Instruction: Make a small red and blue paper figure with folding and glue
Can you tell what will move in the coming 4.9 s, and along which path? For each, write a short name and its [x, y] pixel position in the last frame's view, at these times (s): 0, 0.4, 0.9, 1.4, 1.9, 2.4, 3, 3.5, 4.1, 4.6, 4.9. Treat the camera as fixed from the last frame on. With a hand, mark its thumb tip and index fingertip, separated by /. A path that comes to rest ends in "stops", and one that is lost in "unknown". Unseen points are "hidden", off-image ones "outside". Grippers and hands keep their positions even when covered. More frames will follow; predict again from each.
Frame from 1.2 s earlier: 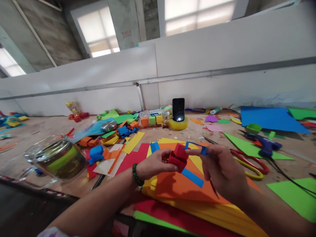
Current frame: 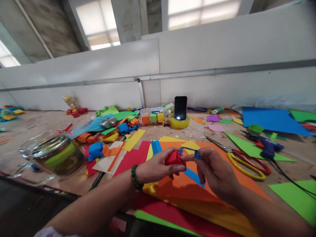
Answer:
red folded paper figure: [175, 159] [174, 160] [175, 172] [174, 172] [173, 166] [176, 167] [177, 167] [178, 170] [180, 174] [171, 161] [171, 164]
folded blue paper strip: [190, 153] [192, 150] [207, 180] [206, 170] [196, 146] [191, 153] [186, 149] [185, 149] [188, 150] [194, 159] [190, 171]
left hand: [189, 168]/[184, 154] [185, 169]/[181, 157] [184, 186]/[185, 171] [183, 188]/[184, 171] [181, 179]/[182, 163] [182, 181]/[187, 164] [187, 180]/[188, 160] [183, 180]/[189, 162] [180, 183]/[191, 166] [182, 175]/[180, 157] [182, 178]/[178, 162]
right hand: [196, 159]/[198, 161] [200, 155]/[200, 158] [217, 176]/[220, 179] [219, 169]/[215, 169] [205, 150]/[206, 152] [198, 157]/[200, 158] [189, 155]/[189, 151] [188, 156]/[188, 150] [193, 156]/[191, 149] [203, 165]/[198, 157] [201, 178]/[195, 172]

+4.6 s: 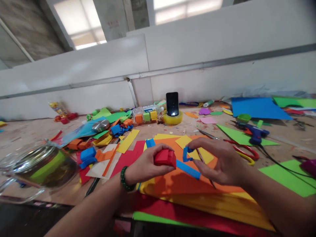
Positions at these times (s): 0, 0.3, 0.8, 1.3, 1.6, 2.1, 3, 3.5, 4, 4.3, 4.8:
red folded paper figure: [165, 159] [166, 162] [168, 165] [168, 166] [168, 165] [168, 166] [166, 164] [167, 168] [168, 168] stops
folded blue paper strip: [187, 154] [184, 166] [182, 166] [183, 167] [182, 167] [182, 168] [179, 168] [180, 175] stops
left hand: [176, 170]/[173, 154] [176, 174]/[173, 158] [177, 176]/[175, 161] [177, 177]/[176, 162] [178, 177]/[177, 162] [177, 178]/[176, 162] [174, 177]/[175, 161] [176, 181]/[177, 164] [175, 181]/[177, 164] [173, 181]/[176, 164] [172, 182]/[174, 160]
right hand: [195, 159]/[190, 151] [194, 172]/[188, 166] [191, 172]/[193, 171] [190, 174]/[193, 172] [190, 175]/[193, 173] [189, 175]/[193, 174] [187, 170]/[184, 161] [179, 171]/[180, 156] [180, 171]/[179, 150] stops

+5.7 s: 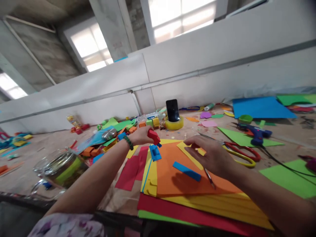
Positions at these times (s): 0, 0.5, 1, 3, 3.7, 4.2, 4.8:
red folded paper figure: [154, 136] [158, 140] [158, 140] [162, 144] [159, 138] [161, 142] [162, 139]
left hand: [155, 142]/[154, 133] [158, 149]/[159, 131] [158, 149]/[160, 137] unknown
right hand: [187, 147]/[185, 145] [176, 146]/[173, 138] [161, 138]/[157, 136] [164, 147]/[160, 143] [164, 136]/[160, 131] [164, 145]/[157, 139] [162, 143]/[157, 135]

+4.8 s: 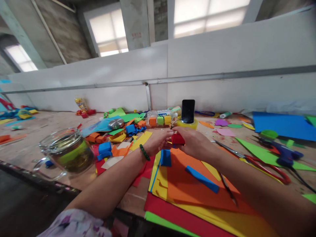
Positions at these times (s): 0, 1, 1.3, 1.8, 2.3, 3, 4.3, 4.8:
red folded paper figure: [178, 139] [177, 137] [176, 136] [177, 138] [174, 137] [180, 152] [187, 146] [188, 149]
folded blue paper strip: hidden [173, 145] [173, 144] hidden hidden [177, 167] [183, 155] [184, 155]
red and black pencil: [226, 186] [226, 186] [226, 186] [226, 186] [226, 186] [237, 149] hidden hidden
left hand: [175, 133]/[178, 134] [174, 131]/[180, 134] [175, 131]/[180, 133] [177, 134]/[180, 134] [173, 134]/[179, 134] [180, 145]/[184, 145] [185, 150]/[189, 145] [191, 160]/[193, 145]
right hand: [177, 143]/[172, 133] [176, 142]/[170, 127] [178, 141]/[171, 127] [177, 143]/[171, 126] [230, 130]/[235, 137] [232, 154]/[229, 156] [191, 151]/[189, 139] [192, 154]/[186, 135]

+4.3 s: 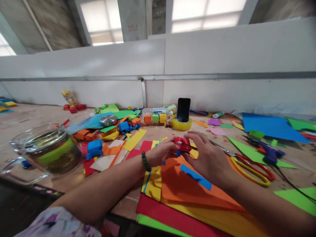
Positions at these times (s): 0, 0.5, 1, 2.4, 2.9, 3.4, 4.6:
red folded paper figure: [182, 145] [184, 148] [185, 146] [188, 157] [185, 154] stops
folded blue paper strip: [178, 153] [179, 153] [180, 153] [187, 168] [187, 162] [187, 162] hidden
red and black pencil: hidden hidden hidden [213, 158] [237, 162] [231, 179] [224, 182]
left hand: [181, 148]/[184, 143] [186, 159]/[188, 143] [184, 160]/[185, 134] [188, 164]/[190, 149] [184, 160]/[188, 148] [184, 160]/[186, 146] [185, 161]/[189, 149]
right hand: [186, 149]/[184, 137] [187, 153]/[182, 133] [189, 152]/[184, 128] [194, 155]/[194, 148] [218, 153]/[205, 140] [206, 161]/[205, 160] [198, 162]/[196, 165]

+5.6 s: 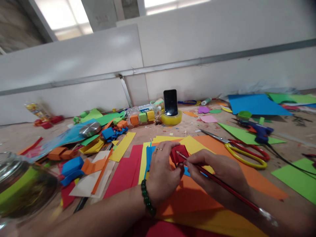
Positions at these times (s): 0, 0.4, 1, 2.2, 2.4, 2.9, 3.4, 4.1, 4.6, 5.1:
red and black pencil: [226, 186] [226, 185] [233, 186] [232, 185] [234, 182] [236, 192] [233, 189] [233, 190] [240, 193] [238, 187]
right hand: [191, 162]/[189, 167] [193, 161]/[192, 164] [195, 161]/[193, 163] [195, 159]/[192, 161] [196, 158]/[194, 161] [195, 164]/[191, 165] [196, 163]/[191, 165] [194, 163]/[189, 166] [198, 164]/[194, 166] [197, 161]/[195, 163]

